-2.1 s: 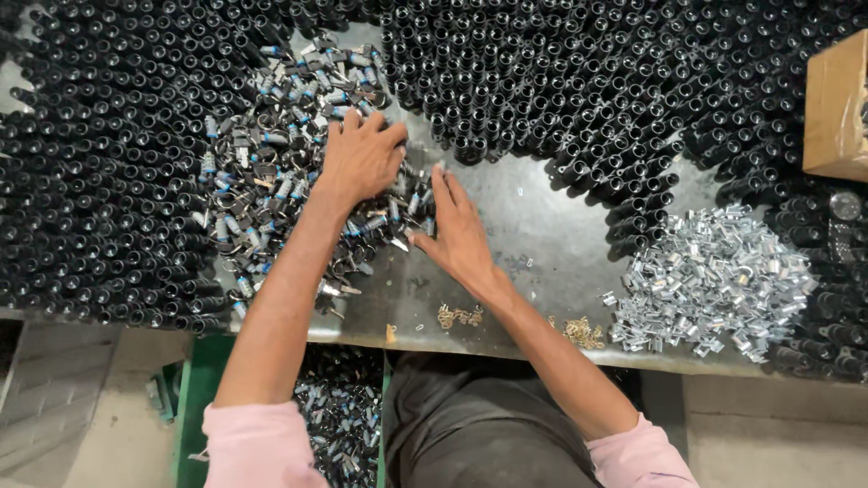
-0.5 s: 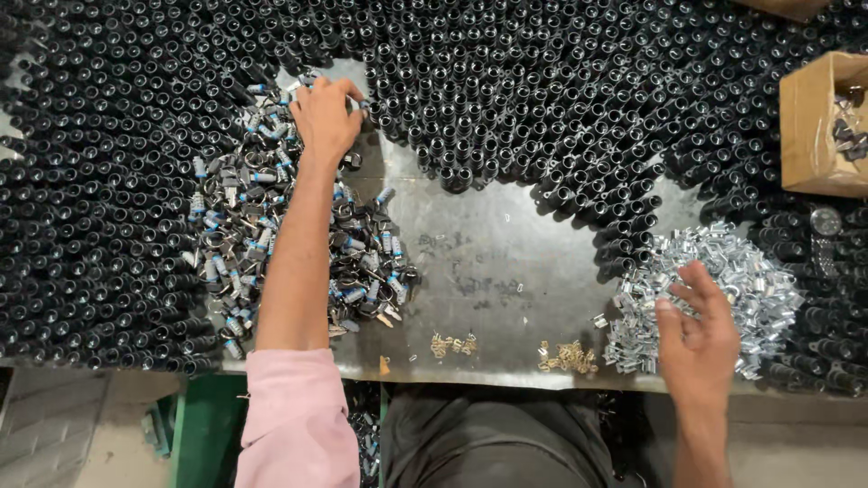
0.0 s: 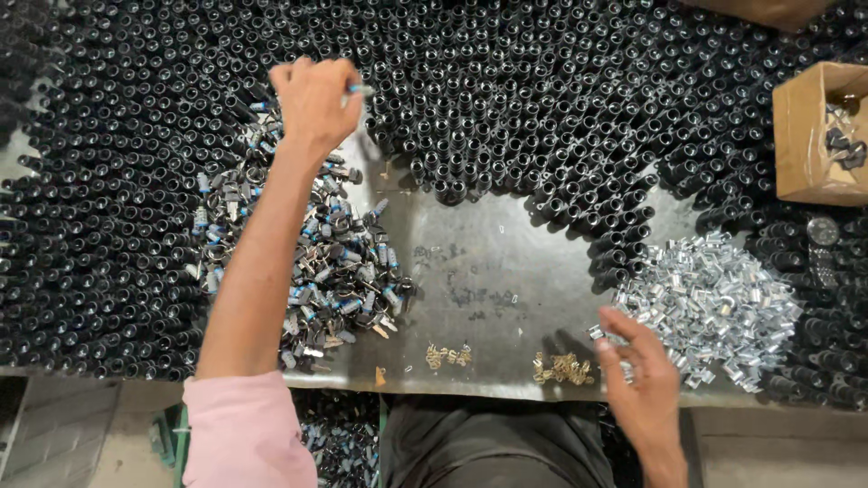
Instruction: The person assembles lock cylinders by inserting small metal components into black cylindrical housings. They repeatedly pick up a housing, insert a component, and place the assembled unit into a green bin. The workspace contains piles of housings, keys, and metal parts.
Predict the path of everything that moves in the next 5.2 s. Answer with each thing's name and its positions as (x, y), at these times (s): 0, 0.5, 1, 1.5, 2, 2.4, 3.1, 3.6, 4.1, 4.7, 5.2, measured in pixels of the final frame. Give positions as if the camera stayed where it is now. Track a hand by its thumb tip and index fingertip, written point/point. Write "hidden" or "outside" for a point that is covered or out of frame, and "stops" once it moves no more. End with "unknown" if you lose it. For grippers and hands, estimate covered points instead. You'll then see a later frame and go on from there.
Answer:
batch of black housings: (509, 119) (509, 119) (509, 119) (504, 141) (502, 148) (505, 152) (505, 148) (507, 150) (511, 149) (510, 163) (498, 204)
right hand: (600, 343)/(605, 312) (626, 337)/(649, 296) (601, 290)/(655, 231) (553, 273)/(592, 213) (547, 269)/(591, 205) (677, 175)/(666, 158) (576, 233)/(569, 208) (595, 255)/(598, 250) (659, 199)/(663, 175) (645, 178)/(623, 155) (595, 220)/(575, 193)

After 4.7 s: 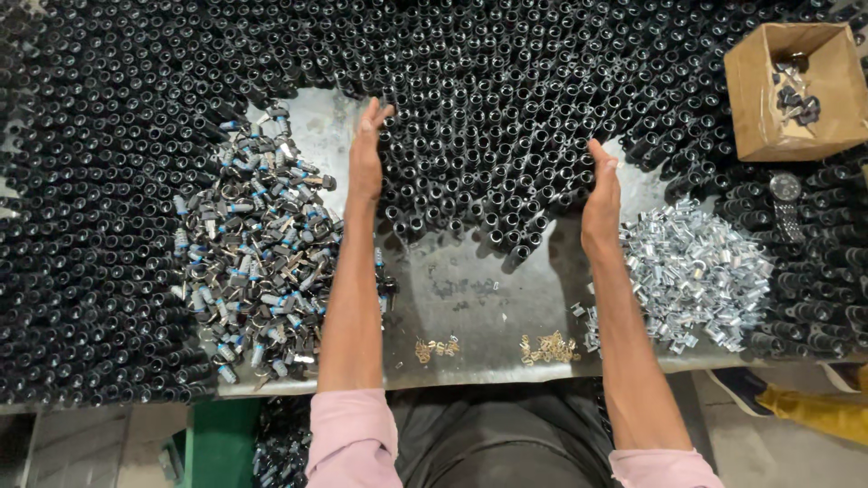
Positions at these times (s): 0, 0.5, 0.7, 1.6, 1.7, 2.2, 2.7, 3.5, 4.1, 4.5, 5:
batch of black housings: (486, 160) (477, 201) (482, 211) (475, 215) (475, 215) (480, 202) (480, 226) (478, 234) (482, 221) stops
left hand: (361, 121)/(369, 99) (387, 166)/(396, 135) (397, 182)/(406, 150) (313, 80)/(306, 66) (317, 69)/(311, 53) (363, 69)/(375, 50) (399, 111)/(413, 91) (344, 82)/(349, 61) (385, 29)/(401, 18) (417, 38)/(438, 31) (428, 68)/(451, 66)
right hand: (614, 162)/(592, 143) (569, 207)/(549, 183) (568, 225)/(548, 199) (624, 133)/(624, 115) (618, 129)/(619, 111) (605, 100)/(586, 86) (579, 132)/(555, 120) (613, 121)/(595, 104) (587, 65)/(568, 51) (561, 63)/(536, 52) (542, 82)/(515, 77)

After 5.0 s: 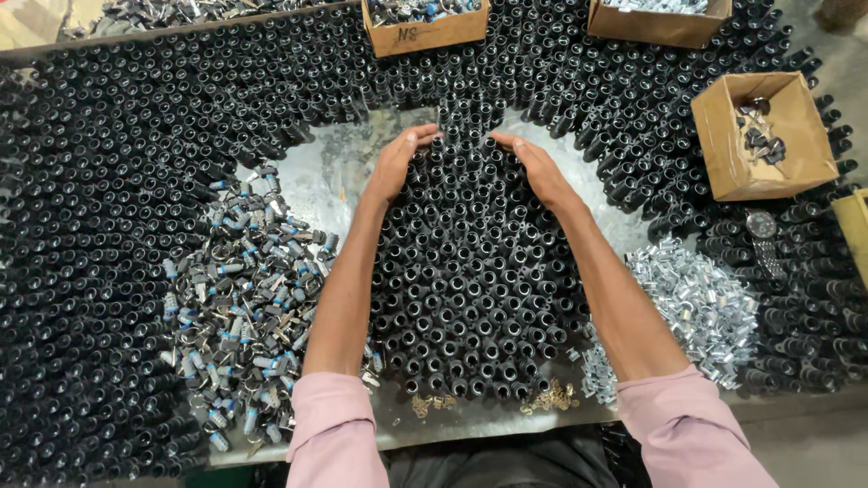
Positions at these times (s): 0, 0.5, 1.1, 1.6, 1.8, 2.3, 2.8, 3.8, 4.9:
pile of keyed lock cylinders: (252, 309) (252, 309) (252, 309) (252, 309) (252, 309) (246, 333) (248, 336) (259, 359) (259, 359)
batch of black housings: (475, 274) (474, 280) (476, 276) (446, 324) stops
grey and blue lock cylinder: hidden hidden hidden hidden hidden hidden hidden (198, 228) (375, 472)
left hand: (410, 133)/(433, 130) (407, 135)/(431, 130) (403, 131)/(432, 133) (283, 232)/(280, 216) (234, 364)/(198, 353) (258, 403)/(189, 406) (220, 385)/(212, 374) (191, 225)/(181, 227) (367, 486)/(375, 465)
right hand: (517, 141)/(492, 137) (521, 138)/(492, 139) (524, 137)/(492, 143) (535, 130)/(500, 144) (502, 136)/(489, 136) (165, 392)/(138, 361) (223, 365)/(215, 342) (405, 485)/(394, 448) (417, 483)/(416, 473)

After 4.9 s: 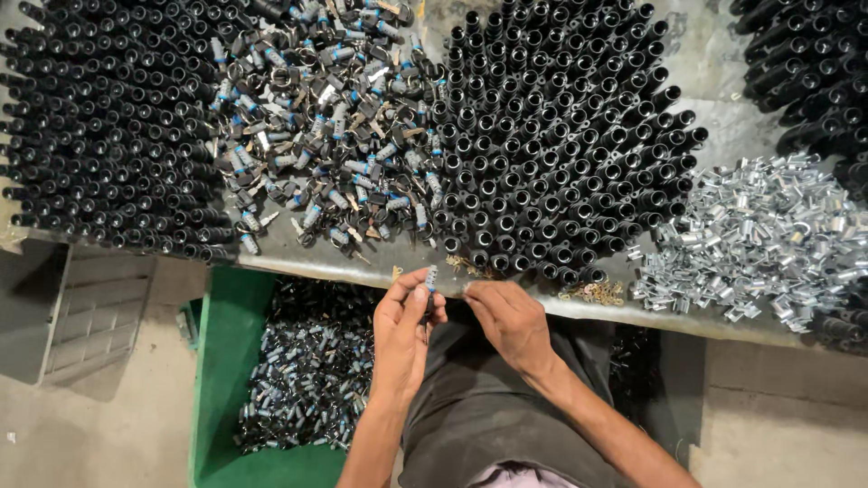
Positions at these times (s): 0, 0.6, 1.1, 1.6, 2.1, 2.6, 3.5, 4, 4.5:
grey and blue lock cylinder: (430, 281) (469, 293) (480, 295) (500, 307) (530, 314) (509, 326) (528, 321) (525, 341) hidden
black cylindrical housing: hidden hidden hidden (461, 245) (481, 280) (498, 321) (514, 321) (512, 340) (620, 397)
left hand: (421, 290)/(429, 275) (457, 302)/(466, 289) (470, 305)/(479, 292) (496, 319)/(499, 308) (492, 288)/(483, 278) (495, 321)/(513, 304) (497, 332)/(524, 266) (513, 353)/(519, 317) (443, 293)/(443, 261)
right hand: (470, 301)/(472, 292) (494, 296)/(493, 291) (522, 298)/(518, 287) (513, 311)/(514, 299) (541, 317)/(523, 304) (517, 335)/(525, 320) (519, 332)/(534, 321) (521, 328)/(512, 322) (614, 366)/(595, 366)

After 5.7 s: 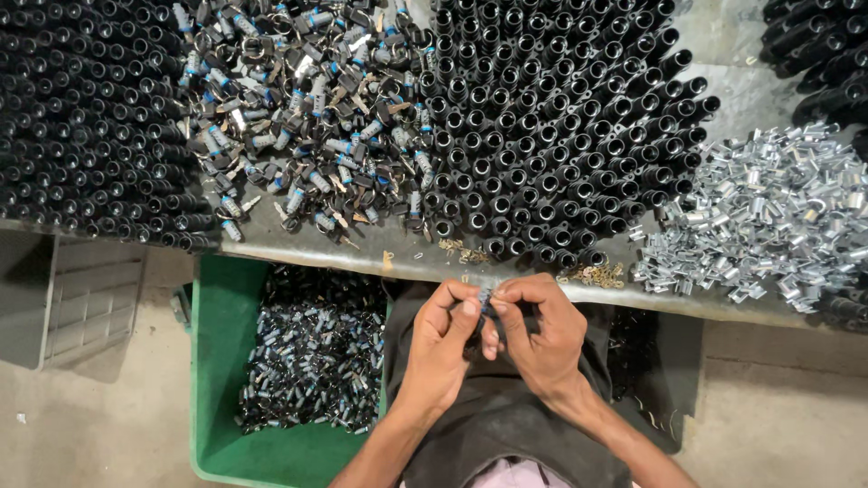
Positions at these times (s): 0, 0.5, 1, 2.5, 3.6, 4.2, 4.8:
grey and blue lock cylinder: (484, 298) (501, 301) (502, 292) (557, 319) hidden hidden hidden
black cylindrical housing: (443, 228) (443, 228) (451, 275) (541, 317) hidden hidden hidden
grey and blue lock cylinder: hidden hidden hidden hidden (473, 291) (495, 302) (508, 287)
left hand: (470, 301)/(479, 301) (490, 311)/(491, 306) (464, 275)/(442, 263) (526, 345)/(540, 299) (463, 300)/(475, 279) (488, 314)/(495, 299) (456, 261)/(442, 247)
right hand: (501, 302)/(509, 295) (508, 308)/(500, 290) (517, 310)/(498, 290) (535, 329)/(552, 310) (499, 296)/(501, 284) (513, 313)/(519, 300) (521, 305)/(501, 283)

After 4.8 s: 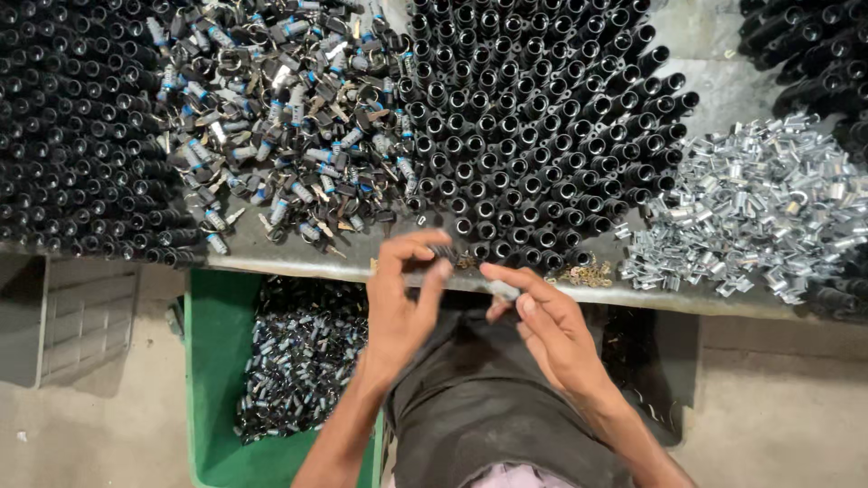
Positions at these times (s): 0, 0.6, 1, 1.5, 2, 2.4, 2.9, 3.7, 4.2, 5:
black cylindrical housing: (441, 253) (488, 295) hidden hidden hidden hidden hidden hidden hidden hidden
grey and blue lock cylinder: hidden hidden hidden hidden (343, 225) (452, 288) (500, 300) (493, 287) (489, 291) (382, 290)
black cylindrical housing: hidden hidden hidden hidden hidden hidden hidden (421, 217) (416, 259) (404, 247)
left hand: (449, 265)/(436, 251) (473, 310)/(489, 289) (522, 389)/(537, 326) (352, 223)/(365, 212) (350, 221)/(341, 212) (443, 291)/(451, 283) (483, 307)/(471, 292) (427, 230)/(410, 214) (426, 262)/(411, 247) (373, 287)/(383, 286)
right hand: (517, 308)/(497, 287) (494, 314)/(512, 303) (574, 349)/(572, 333) (387, 289)/(377, 261) (459, 286)/(450, 273) (465, 289)/(478, 282) (504, 298)/(491, 288) (508, 301)/(487, 274) (498, 309)/(496, 287) (440, 327)/(446, 282)

